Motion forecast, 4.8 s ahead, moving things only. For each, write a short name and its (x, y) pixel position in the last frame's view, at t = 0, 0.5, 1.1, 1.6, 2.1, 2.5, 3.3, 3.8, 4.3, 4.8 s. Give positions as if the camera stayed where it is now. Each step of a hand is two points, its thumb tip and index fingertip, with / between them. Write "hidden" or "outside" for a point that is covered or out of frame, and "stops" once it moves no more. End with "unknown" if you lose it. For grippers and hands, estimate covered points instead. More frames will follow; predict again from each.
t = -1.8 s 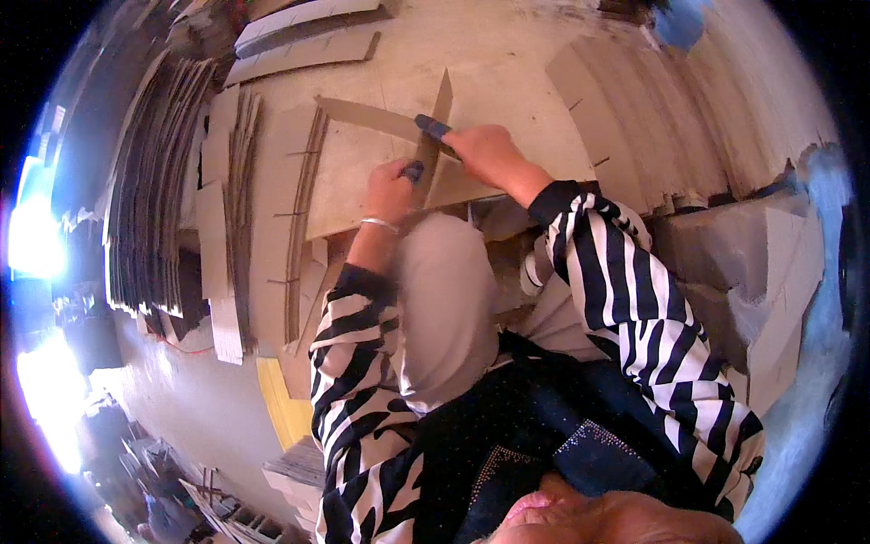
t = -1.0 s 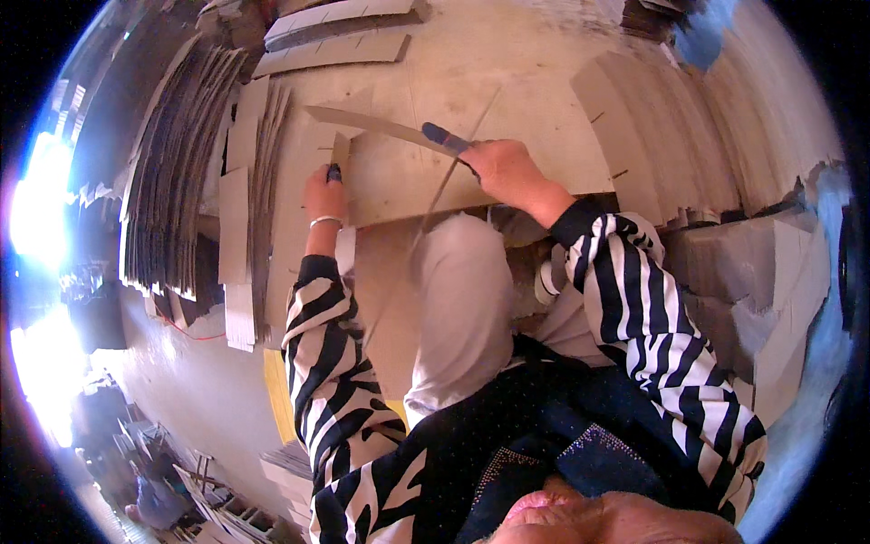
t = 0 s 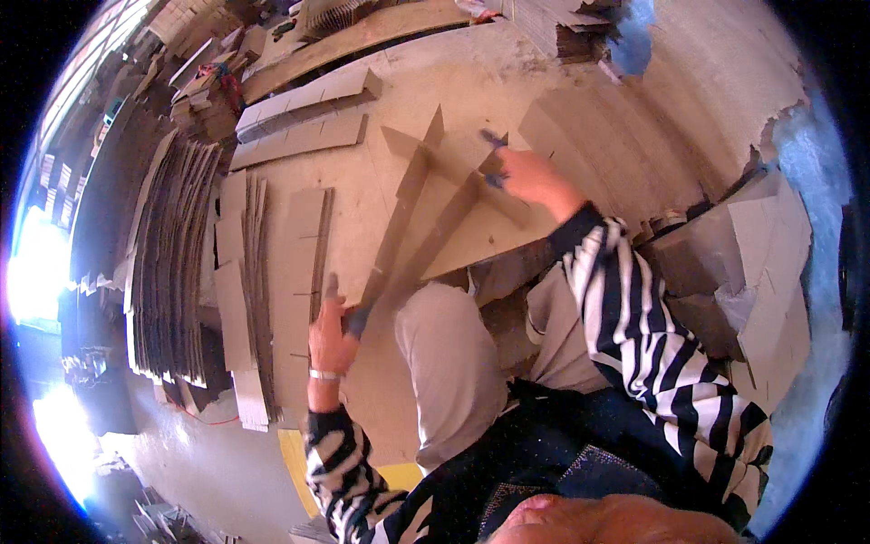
short slotted cardboard strip: (455, 170) (455, 170) (463, 159) (466, 155) (471, 144) (471, 143) (471, 143) (471, 143) (438, 171) (417, 129)
long slotted cardboard strip: (442, 231) (443, 222) (425, 265) (452, 239) (456, 224) (452, 228) (452, 228) (452, 228) (441, 232) (408, 225)
long slotted cardboard strip: (396, 228) (399, 211) (375, 237) (393, 199) (386, 204) (401, 191) (380, 212) (380, 212) (371, 220) (397, 212)
short slotted cardboard strip: (564, 150) (534, 109) (399, 227) (401, 246) (406, 250) (418, 255) (418, 255) (418, 255) (408, 256) (407, 254)
short slotted cardboard strip: hidden hidden hidden hidden hidden (580, 173) (444, 146) (432, 191) (428, 198) (421, 175)
short slotted cardboard strip: hidden hidden hidden hidden hidden hidden hidden (455, 141) (446, 145) (565, 142)
left hand: (358, 314)/(336, 284) (361, 278)/(365, 265) (361, 259)/(356, 259) (396, 268)/(385, 254) (415, 276)/(415, 264) (365, 232)/(352, 207) (365, 237)/(361, 232) (370, 230)/(366, 224) (366, 243)/(350, 247) (407, 238)/(397, 211)
right hand: (506, 178)/(502, 159) (591, 185)/(588, 166) (462, 239)/(448, 219) (468, 262)/(426, 236) (472, 264)/(456, 256) (618, 212)/(624, 189) (493, 148)/(496, 132) (492, 210)/(479, 196) (497, 166)/(505, 150) (538, 141)/(545, 146)

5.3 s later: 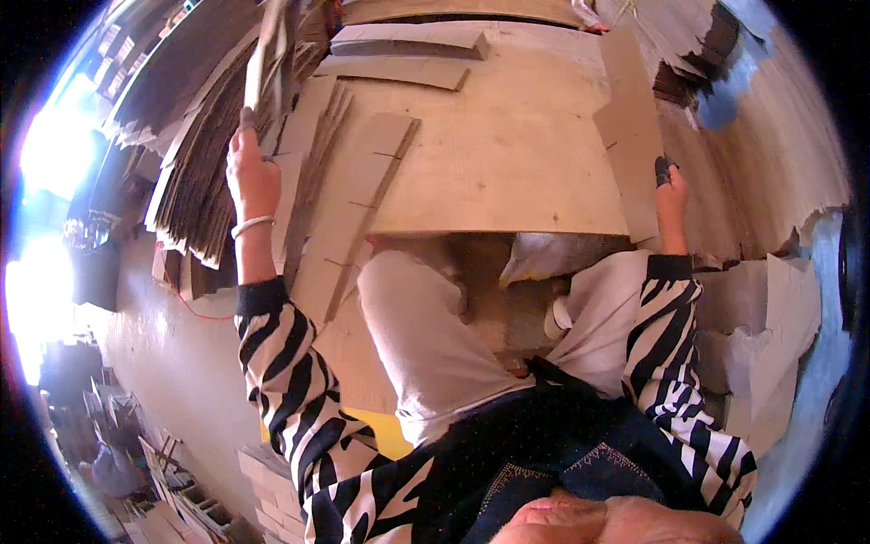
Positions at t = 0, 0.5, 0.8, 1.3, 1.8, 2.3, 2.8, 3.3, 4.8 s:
short slotted cardboard strip: (636, 122) (519, 143) (504, 145) (452, 137) (510, 148) (443, 153) (510, 137) (545, 141) (566, 125)
long slotted cardboard strip: (347, 211) (347, 211) (358, 207) (447, 203) (493, 207) (463, 230) (494, 205) (512, 195) (541, 176)
long slotted cardboard strip: hidden hidden hidden (356, 211) (364, 194) (408, 212) (456, 187) (486, 172) (467, 144)
short slotted cardboard strip: hidden hidden hidden hidden hidden hidden (633, 173) (643, 176) (486, 171)
left hand: (256, 158)/(250, 117) (323, 201)/(317, 181) (377, 202)/(370, 190) (439, 182)/(438, 182) (396, 186)/(380, 167) (393, 188)/(399, 176) (423, 162)/(426, 147) (407, 226)/(409, 212) (462, 214)/(468, 202)
right hand: (658, 167)/(659, 166) (557, 174)/(556, 166) (544, 184)/(538, 175) (510, 184)/(502, 176) (550, 186)/(542, 171) (505, 189)/(498, 183) (551, 174)/(543, 164) (666, 212)/(671, 195) (534, 206)/(525, 195)

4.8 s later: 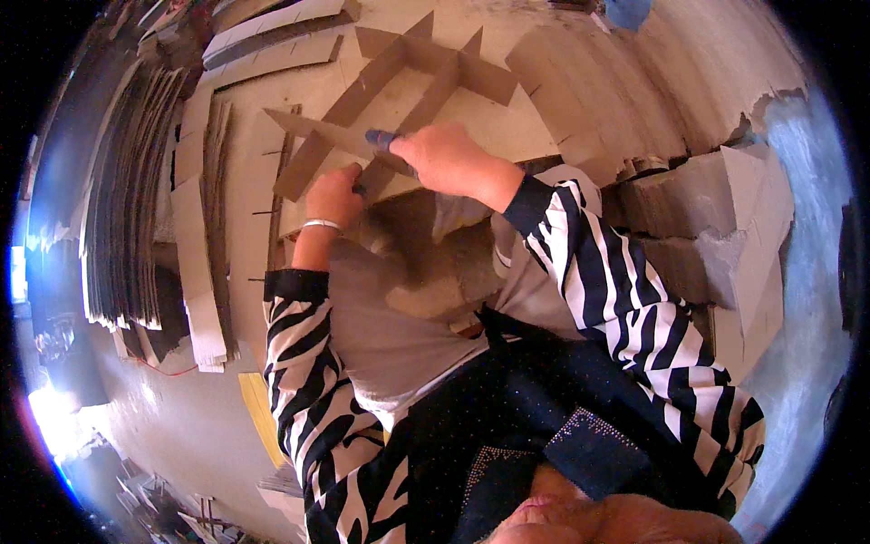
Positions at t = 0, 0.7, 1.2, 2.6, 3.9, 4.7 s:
long slotted cardboard strip: (336, 117) (348, 121) (345, 129) (339, 131) (186, 223) (176, 225)
short slotted cardboard strip: (356, 140) (359, 165) (364, 164) (353, 191) hidden hidden
short slotted cardboard strip: (555, 102) (555, 102) (555, 102) (385, 119) hidden hidden
short slotted cardboard strip: hidden hidden hidden (538, 98) (416, 79) (315, 112)
long slotted cardboard strip: (256, 224) (256, 224) (256, 224) (256, 224) (256, 224) (315, 181)
left hand: (352, 190)/(356, 175) (306, 172)/(303, 156) (306, 177)/(305, 167) (318, 156)/(315, 147) (207, 253)/(197, 235) (322, 189)/(318, 184)
right hand: (418, 158)/(406, 150) (450, 201)/(440, 192) (429, 190)/(419, 179) (450, 149)/(434, 139) (475, 101)/(473, 89) (399, 145)/(390, 139)

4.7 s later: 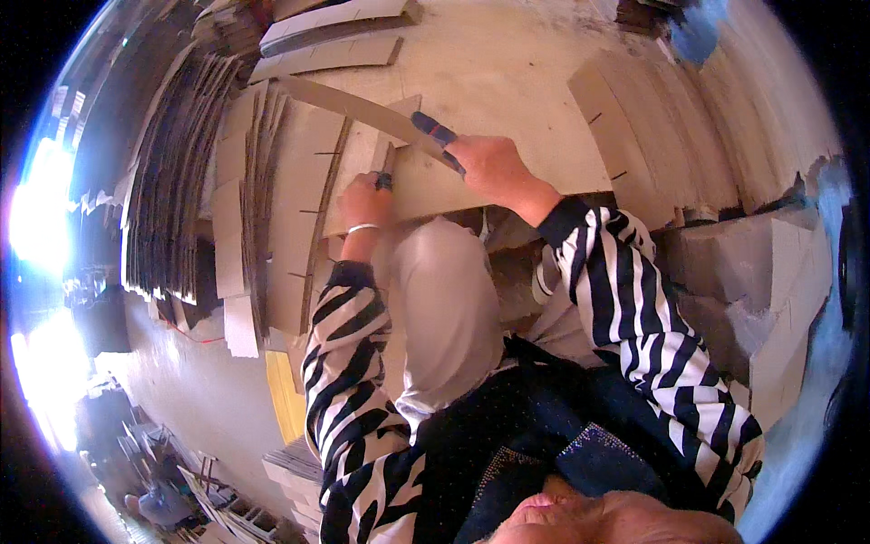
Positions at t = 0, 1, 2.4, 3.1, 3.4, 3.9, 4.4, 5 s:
short slotted cardboard strip: (381, 120) (400, 128) (413, 139) (480, 90) (507, 95) (507, 95) (504, 90) (511, 84)
long slotted cardboard strip: (374, 184) (396, 184) (412, 220) (436, 184) (451, 173) (452, 168) (444, 186) (477, 165)
long slotted cardboard strip: (299, 218) (299, 218) (358, 195) (389, 162) (411, 155) (410, 155) (397, 164) (394, 150)
short slotted cardboard strip: hidden (600, 132) (600, 132) (600, 132) (600, 132) (615, 99) (434, 145) (429, 144)
left hand: (378, 190)/(374, 183) (375, 175)/(381, 171) (347, 159)/(343, 155) (380, 255)/(379, 239) (372, 256)/(368, 237) (371, 193)/(362, 173) (380, 180)/(377, 173) (377, 156)/(370, 141)
right hand: (459, 160)/(451, 153) (462, 165)/(451, 158) (476, 165)/(466, 159) (518, 128)/(512, 120) (559, 128)/(567, 108) (629, 157)/(632, 138) (487, 168)/(478, 143) (466, 155)/(448, 136)

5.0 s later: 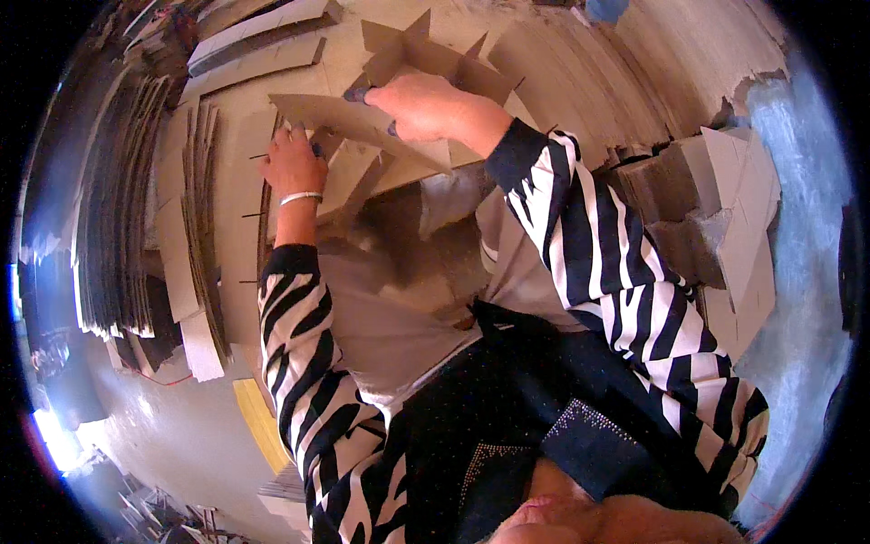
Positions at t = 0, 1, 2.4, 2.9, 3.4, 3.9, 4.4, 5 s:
short slotted cardboard strip: (438, 57) (438, 57) (438, 57) (438, 57) (438, 57) (438, 57) (438, 57) (396, 54)
long slotted cardboard strip: (326, 140) (338, 116) (337, 124) (337, 124) (340, 125) (344, 123) (336, 121) (372, 143)
short slotted cardboard strip: (360, 122) (351, 141) (360, 165) (360, 165) (360, 165) (360, 165) (360, 165) hidden
short slotted cardboard strip: (537, 95) (537, 95) (410, 68) (392, 85) (392, 90) (390, 92) (383, 101) (388, 101)
left hand: (310, 148)/(302, 135) (313, 163)/(310, 157) (320, 142)/(317, 134) (324, 140)/(318, 134) (332, 138)/(325, 136) (331, 129)/(322, 123) (331, 121)/(329, 101) (381, 138)/(371, 103)
right hand: (398, 128)/(378, 113) (428, 185)/(410, 170) (462, 93)/(457, 73) (458, 112)/(441, 99) (450, 131)/(439, 116) (457, 133)/(444, 116) (450, 125)/(438, 117) (453, 97)/(454, 91)

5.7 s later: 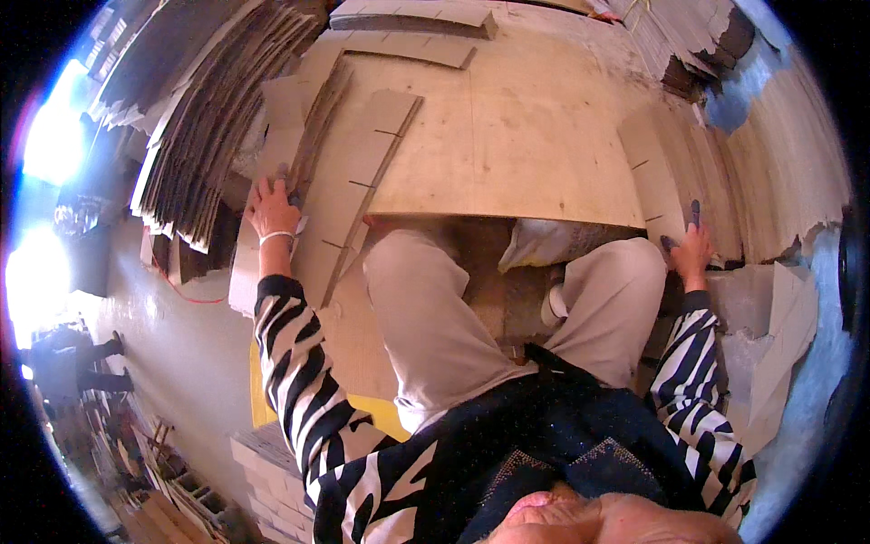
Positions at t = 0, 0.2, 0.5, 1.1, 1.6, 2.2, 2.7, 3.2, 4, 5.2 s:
short slotted cardboard strip: (659, 177) (682, 160) (637, 139) (484, 84) (486, 114) (526, 128) (460, 124) (503, 141) (593, 120) (595, 108)
long slotted cardboard strip: (353, 188) (353, 188) (349, 185) (392, 179) (480, 194) (493, 201) (472, 207) (501, 199) (527, 172) (502, 181)
long slotted cardboard strip: hidden hidden hidden hidden (361, 188) (360, 183) (390, 181) (457, 187) (513, 142) (476, 149)
short slotted cardboard strip: hidden hidden hidden (659, 170) (659, 170) (659, 170) (659, 170) (659, 170) (664, 162) (541, 139)
left hand: (285, 206)/(280, 178) (291, 196)/(285, 174) (375, 173)/(362, 155) (401, 153)/(400, 149) (472, 172)/(476, 167) (388, 175)/(373, 160) (396, 163)/(396, 151) (429, 157)/(431, 151) (443, 183)/(439, 167) (441, 159)/(438, 154)
right hand: (673, 233)/(687, 218) (691, 213)/(701, 207) (687, 196)/(689, 197) (559, 147)/(558, 135) (538, 173)/(529, 162) (561, 177)/(552, 154) (526, 178)/(515, 167) (553, 173)/(541, 162) (677, 196)/(682, 179) (578, 177)/(569, 149)

